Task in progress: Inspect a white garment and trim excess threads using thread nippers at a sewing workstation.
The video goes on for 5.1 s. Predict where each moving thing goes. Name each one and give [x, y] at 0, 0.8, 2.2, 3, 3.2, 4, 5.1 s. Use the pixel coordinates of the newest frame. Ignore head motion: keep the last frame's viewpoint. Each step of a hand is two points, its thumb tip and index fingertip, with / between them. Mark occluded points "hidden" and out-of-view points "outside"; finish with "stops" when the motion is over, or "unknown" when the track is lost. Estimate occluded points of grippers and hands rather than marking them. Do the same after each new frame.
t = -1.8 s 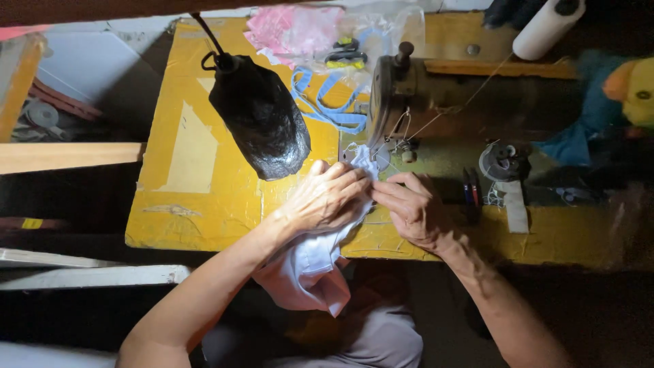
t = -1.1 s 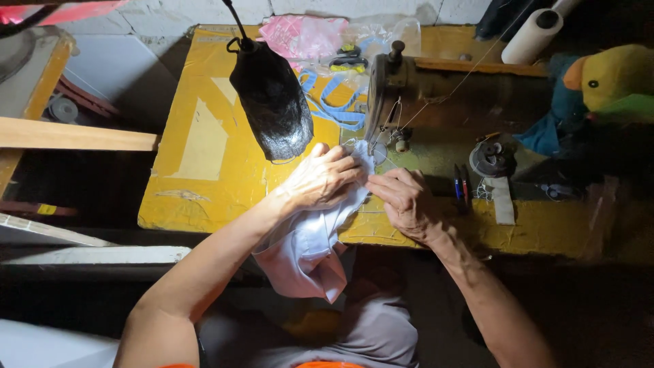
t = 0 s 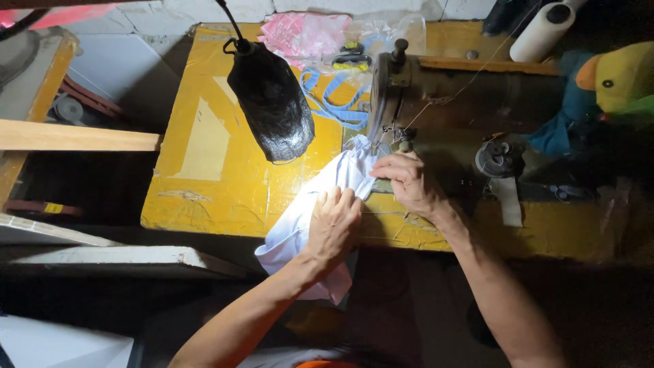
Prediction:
white garment: [307, 217] [315, 241] [325, 229] [324, 227] [324, 225] [325, 225] [327, 232]
left hand: [355, 207]/[352, 210] [339, 164]/[339, 167] [358, 180]/[375, 171] [353, 179]/[372, 166] [354, 179]/[373, 165] [356, 171]/[373, 157] [356, 178]/[371, 169]
right hand: [391, 174]/[373, 178] [369, 173]/[368, 169] [393, 191]/[380, 186] [393, 191]/[374, 181] [392, 189]/[376, 180] [389, 184]/[374, 169] [389, 182]/[376, 170]

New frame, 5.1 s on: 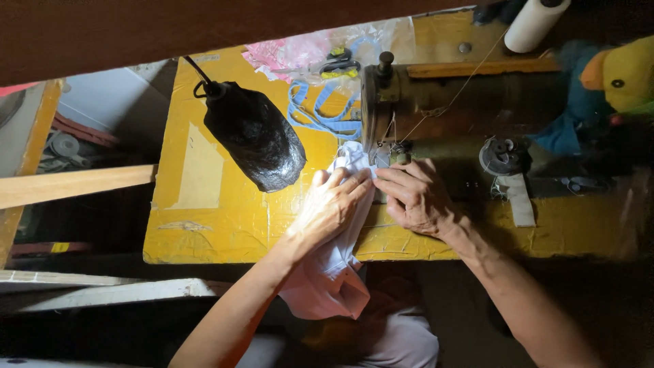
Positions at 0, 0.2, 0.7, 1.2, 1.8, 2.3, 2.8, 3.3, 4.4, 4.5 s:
white garment: [331, 254] [330, 253] [332, 249] [331, 252] [329, 250] [333, 251] [340, 244] [335, 239] [305, 237] [290, 229]
left hand: [355, 196]/[370, 184] [354, 195]/[370, 181] [352, 187]/[367, 176] [357, 188]/[365, 171] [349, 188]/[366, 173] [348, 199]/[368, 183] [333, 199]/[347, 176] [324, 244]/[319, 252] [325, 285]/[307, 239] [284, 245]/[282, 223]
right hand: [390, 196]/[375, 184] [389, 196]/[376, 181] [391, 188]/[377, 174] [577, 190]/[608, 162] [581, 192]/[587, 187] [584, 196]/[595, 182] [547, 208]/[573, 193] [366, 210]/[356, 210] [382, 200]/[380, 199] [378, 208]/[378, 210]

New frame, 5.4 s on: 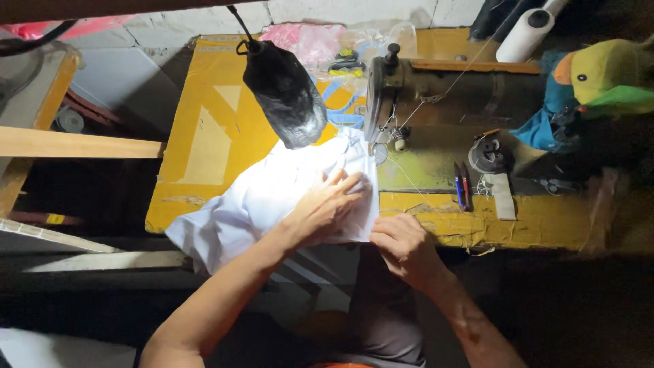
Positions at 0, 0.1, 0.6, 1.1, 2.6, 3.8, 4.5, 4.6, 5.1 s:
white garment: [281, 196] [281, 197] [281, 189] [281, 193] [271, 183] [271, 181] [280, 187] [287, 185] [301, 182]
left hand: [352, 208]/[364, 194] [352, 206]/[368, 191] [353, 198]/[364, 187] [351, 183]/[362, 173] [352, 154]/[363, 144] [351, 123]/[357, 118] [333, 209]/[337, 205] [344, 220]/[345, 216] [349, 222]/[352, 212]
right hand: [374, 241]/[367, 239] [372, 242]/[366, 239] [370, 234]/[366, 230] [372, 221]/[367, 219] [368, 188]/[367, 188] [360, 188]/[356, 186] [365, 188]/[362, 186] [363, 193]/[358, 190] [366, 225]/[364, 220]

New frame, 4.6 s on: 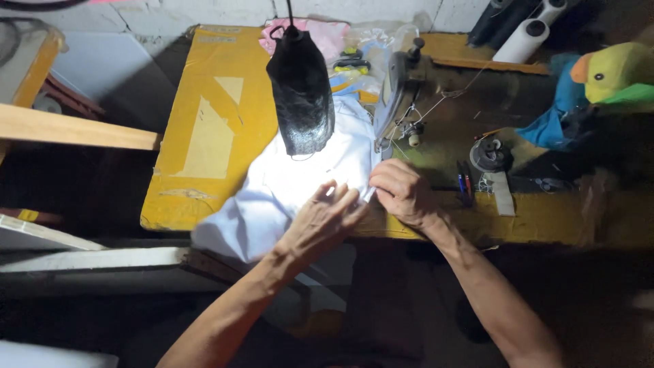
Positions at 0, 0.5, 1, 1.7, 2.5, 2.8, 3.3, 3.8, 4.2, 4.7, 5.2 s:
white garment: [296, 179] [311, 176] [315, 176] [317, 170] [322, 169] [316, 170] [322, 170] [329, 177] [329, 176] [327, 175] [324, 172]
left hand: [356, 215]/[358, 210] [357, 217]/[360, 208] [365, 197]/[377, 182] [366, 180]/[374, 168] [334, 203]/[330, 186] [334, 205]/[334, 198] [355, 211]/[353, 203] [366, 229]/[361, 218] [362, 221]/[351, 216] [360, 219]/[352, 209] [366, 216]/[365, 215]
right hand: [373, 188]/[369, 186] [377, 220]/[375, 215] [391, 218]/[377, 213] [391, 202]/[379, 200] [377, 184]/[375, 183] [366, 189]/[364, 187] [377, 189]/[373, 187] [382, 198]/[381, 198] [361, 211]/[373, 231] [373, 217]/[375, 238] [387, 187]/[372, 179]

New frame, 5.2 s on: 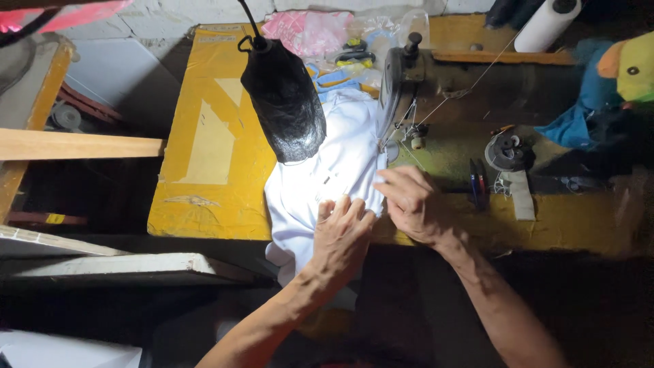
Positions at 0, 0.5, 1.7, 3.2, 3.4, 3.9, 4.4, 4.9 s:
left hand: [368, 225]/[367, 224] [375, 221]/[380, 210] [368, 215]/[376, 193] [362, 199]/[374, 193] [368, 198]/[368, 182] [366, 181]/[369, 178] [371, 202]/[374, 197] [366, 204]/[381, 187]
right hand: [390, 193]/[374, 185] [382, 199]/[382, 189] [402, 202]/[389, 199] [382, 177]/[380, 179] [385, 174]/[381, 175] [387, 168]/[387, 171] [397, 184]/[397, 190] [404, 187]/[392, 187]

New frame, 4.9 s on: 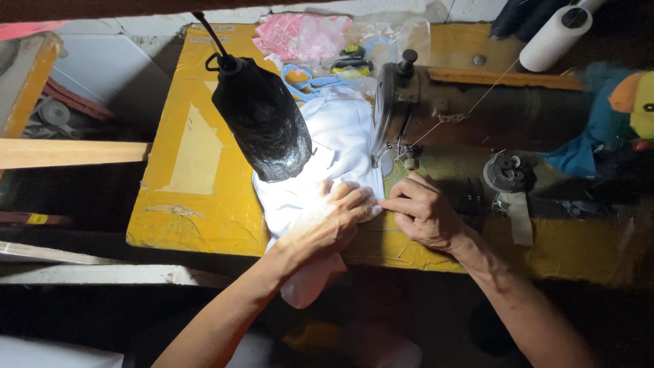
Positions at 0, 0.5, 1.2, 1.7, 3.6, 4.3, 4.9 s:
white garment: [317, 186] [316, 186] [316, 187] [320, 185] [278, 197] [248, 199] [254, 197]
red and blue thread nippers: [474, 201] [474, 201] [474, 201] [474, 201] [474, 201] [422, 208] [338, 198]
left hand: [355, 223]/[373, 206] [355, 216]/[369, 201] [353, 205]/[367, 189] [352, 199]/[369, 182] [289, 171]/[305, 165] [304, 217]/[302, 213] [307, 218]/[314, 204]
right hand: [397, 208]/[383, 208] [397, 202]/[384, 202] [396, 191]/[380, 187] [397, 186]/[381, 180] [591, 214]/[591, 268] [430, 213]/[426, 208] [342, 204]/[346, 203]

